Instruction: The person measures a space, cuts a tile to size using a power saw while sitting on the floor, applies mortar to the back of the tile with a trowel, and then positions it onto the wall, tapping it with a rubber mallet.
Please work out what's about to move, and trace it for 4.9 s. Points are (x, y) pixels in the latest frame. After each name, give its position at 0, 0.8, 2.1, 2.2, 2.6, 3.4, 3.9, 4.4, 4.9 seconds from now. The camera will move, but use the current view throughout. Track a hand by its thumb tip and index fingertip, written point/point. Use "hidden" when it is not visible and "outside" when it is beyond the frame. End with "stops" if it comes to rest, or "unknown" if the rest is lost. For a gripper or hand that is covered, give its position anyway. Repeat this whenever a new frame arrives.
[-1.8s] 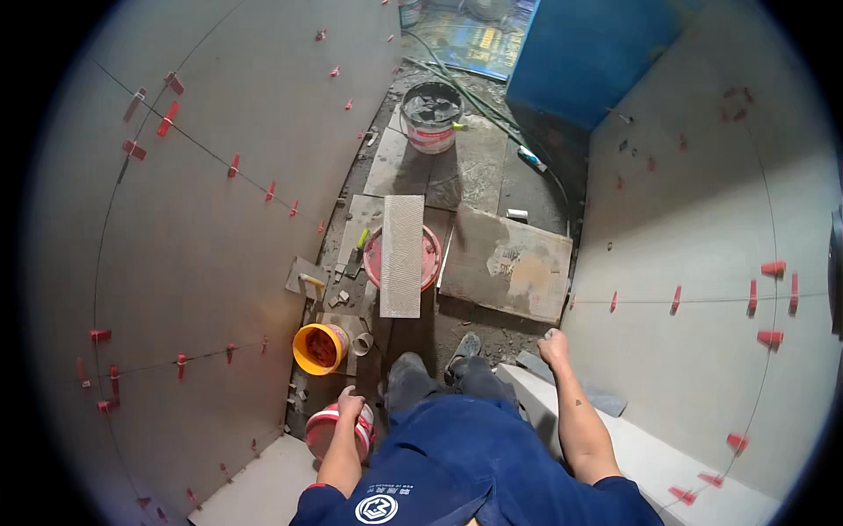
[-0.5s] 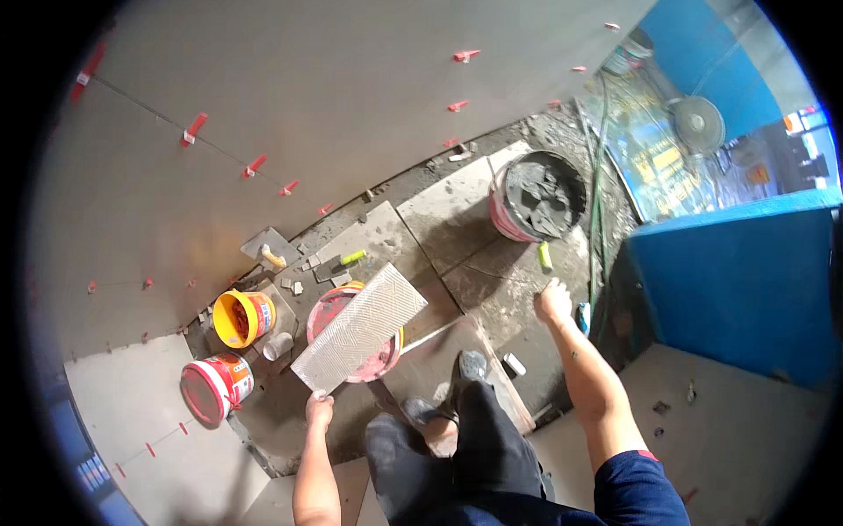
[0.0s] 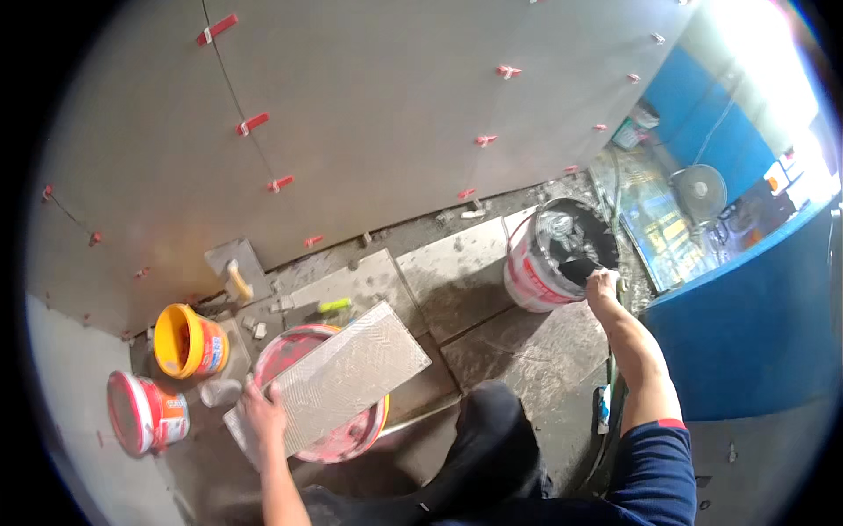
long rectangular tile: (329, 381) (325, 384) (316, 390) (313, 393) (313, 388) (323, 384) stops
green-handled trowel: (584, 272) (572, 261) (408, 350) (359, 366) (344, 354) (563, 300) (322, 436) (270, 460) (335, 408)
left hand: (275, 384)/(252, 374) (265, 389)/(244, 380) (259, 394)/(234, 390) (248, 408)/(221, 409) (249, 408)/(243, 418) (240, 414)/(235, 420) (241, 407)/(246, 412) (238, 407)/(254, 397) (241, 409)/(248, 404)
right hand: (595, 289)/(599, 288) (574, 260)/(580, 271) (453, 352)/(461, 356) (408, 375)/(419, 362) (397, 373)/(403, 347) (577, 299)/(575, 318) (370, 428)/(374, 455) (298, 465)/(318, 479) (379, 439)/(401, 413)

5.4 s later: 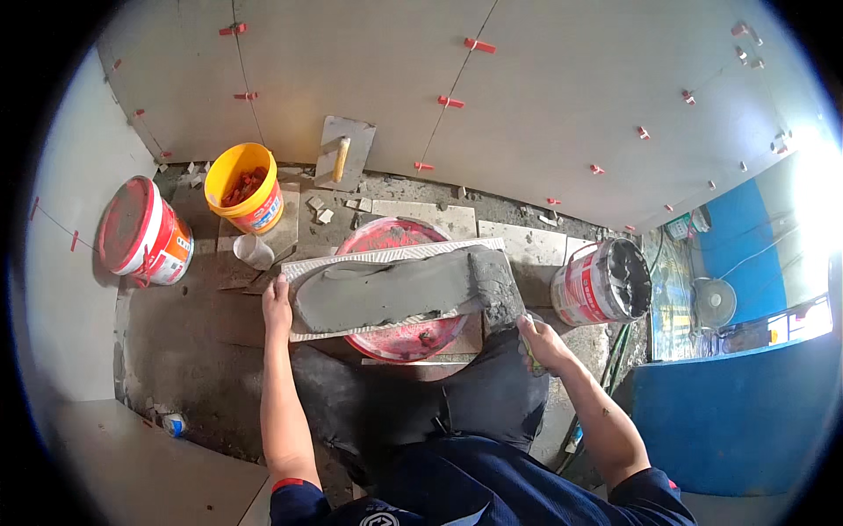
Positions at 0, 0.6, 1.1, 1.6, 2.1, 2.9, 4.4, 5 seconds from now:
long rectangular tile: (398, 289) (398, 289) (400, 288) (395, 285) (366, 295) (357, 298) (385, 287) (378, 290)
green-handled trowel: (501, 295) (506, 265) (483, 258) (526, 222) (447, 239) (410, 223) (447, 334) (350, 349)
left hand: (282, 275)/(285, 276) (274, 279)/(274, 279) (287, 275)/(288, 273) (288, 274)/(294, 273) (279, 289)/(290, 286) (283, 286)/(293, 292) (280, 276)/(290, 269) (290, 268)/(296, 263)
right hand: (520, 319)/(522, 338) (532, 291)/(541, 300) (520, 282)/(526, 289) (533, 259)/(542, 255) (482, 276)/(493, 269) (428, 264)/(445, 271) (497, 361)/(496, 386) (403, 369)/(415, 384)

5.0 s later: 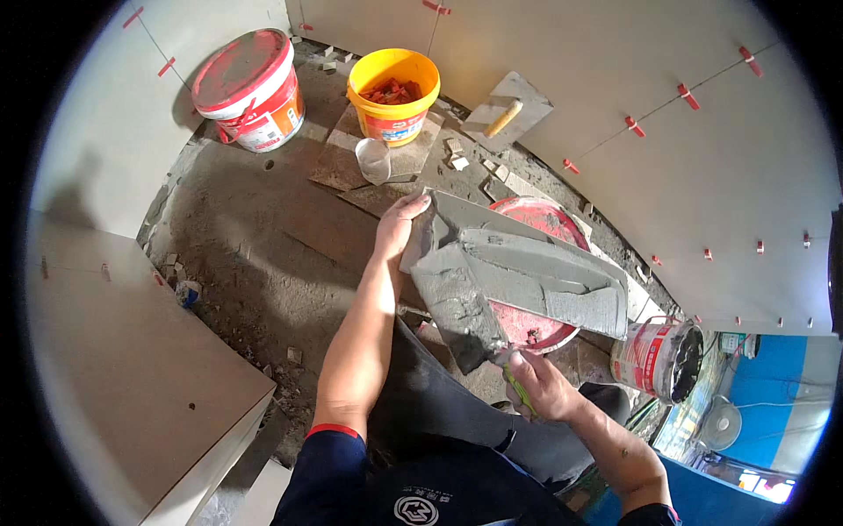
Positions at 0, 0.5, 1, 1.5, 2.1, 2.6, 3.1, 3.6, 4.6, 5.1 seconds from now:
green-handled trowel: (464, 313) (479, 285) (380, 287) (537, 292) (626, 321) (623, 318) (628, 334) (556, 329) (656, 361) (671, 404)
left hand: (425, 198)/(430, 195) (392, 196)/(417, 200) (294, 219)/(318, 210) (403, 212)/(411, 222) (384, 213)/(382, 210) (376, 209)/(373, 206) (372, 208)/(369, 205) (379, 205)/(379, 206) (374, 207)/(379, 211) (401, 206)/(407, 210)
right hand: (518, 360)/(510, 378) (521, 328)/(507, 345) (440, 300)/(434, 328) (538, 359)/(542, 357) (616, 363)/(608, 371) (630, 353)/(613, 358) (634, 373)/(616, 380) (558, 381)/(551, 385) (649, 384)/(639, 392) (646, 321)/(634, 321)

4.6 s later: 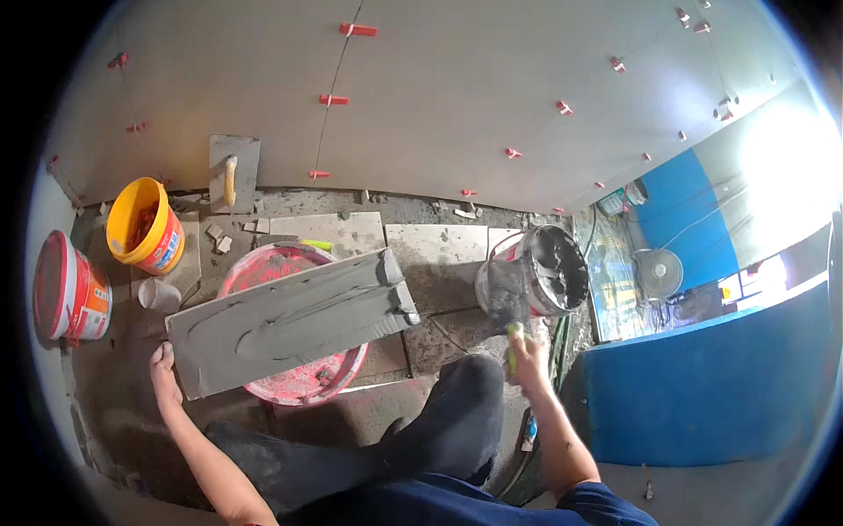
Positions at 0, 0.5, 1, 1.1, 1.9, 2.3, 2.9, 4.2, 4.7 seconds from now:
long rectangular tile: (290, 322) (297, 317) (332, 373) (312, 410) hidden hidden hidden hidden hidden
green-handled trowel: (508, 305) (567, 327) hidden hidden hidden hidden hidden hidden hidden
left hand: (168, 341)/(177, 340) (183, 328)/(191, 326) (199, 407)/(206, 393) (190, 469)/(194, 452) unknown
right hand: (516, 332)/(513, 344) (476, 270)/(469, 276) (479, 261)/(461, 299) (509, 244)/(476, 294) unknown

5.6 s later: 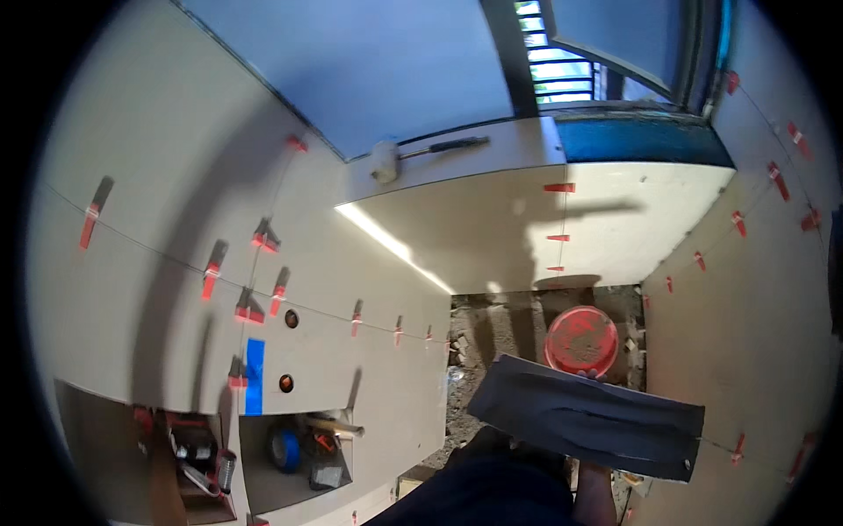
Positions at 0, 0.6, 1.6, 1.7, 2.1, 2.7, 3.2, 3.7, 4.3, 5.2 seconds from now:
long rectangular tile: (589, 418) (593, 403) (642, 413) (649, 417) (643, 438) (612, 426) (607, 412) (632, 413) (664, 369) (623, 135)
small tile spacer: hidden hidden hidden hidden (524, 156) (563, 140) (563, 138) (563, 137) hidden hidden
left hand: (168, 428)/(168, 427) (168, 443)/(168, 442) (144, 481)/(137, 466) (187, 453)/(176, 431) (505, 158)/(511, 153) (543, 147)/(560, 149) (549, 145)/(558, 146) (585, 218)/(605, 197) (565, 274)/(578, 245) (474, 124)/(478, 132)
right hand: (597, 406)/(597, 383) (596, 387)/(588, 367) (652, 391)/(645, 371) (658, 394)/(652, 374) (661, 410)/(664, 388) (623, 425)/(634, 403) (625, 423)/(638, 400) (645, 412)/(657, 390) (709, 361)/(706, 328) (638, 169)/(632, 178)

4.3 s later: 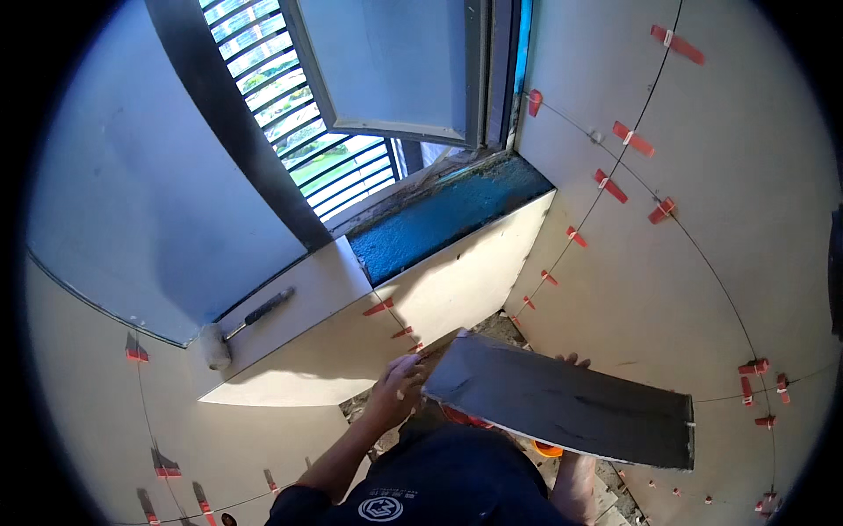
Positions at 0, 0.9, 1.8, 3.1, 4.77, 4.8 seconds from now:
long rectangular tile: (560, 401) (421, 233) (436, 213) (449, 215) (454, 221) (454, 221)
left hand: (423, 390)/(421, 362) (271, 314)/(279, 310) (333, 228)/(336, 240) (354, 225)/(352, 241) (292, 306)/(287, 294) (281, 316)/(277, 302)
right hand: (598, 383)/(582, 358) (447, 275)/(445, 281) (464, 225)/(461, 235) (473, 225)/(475, 234) (495, 293)/(498, 301) (494, 301)/(496, 309)

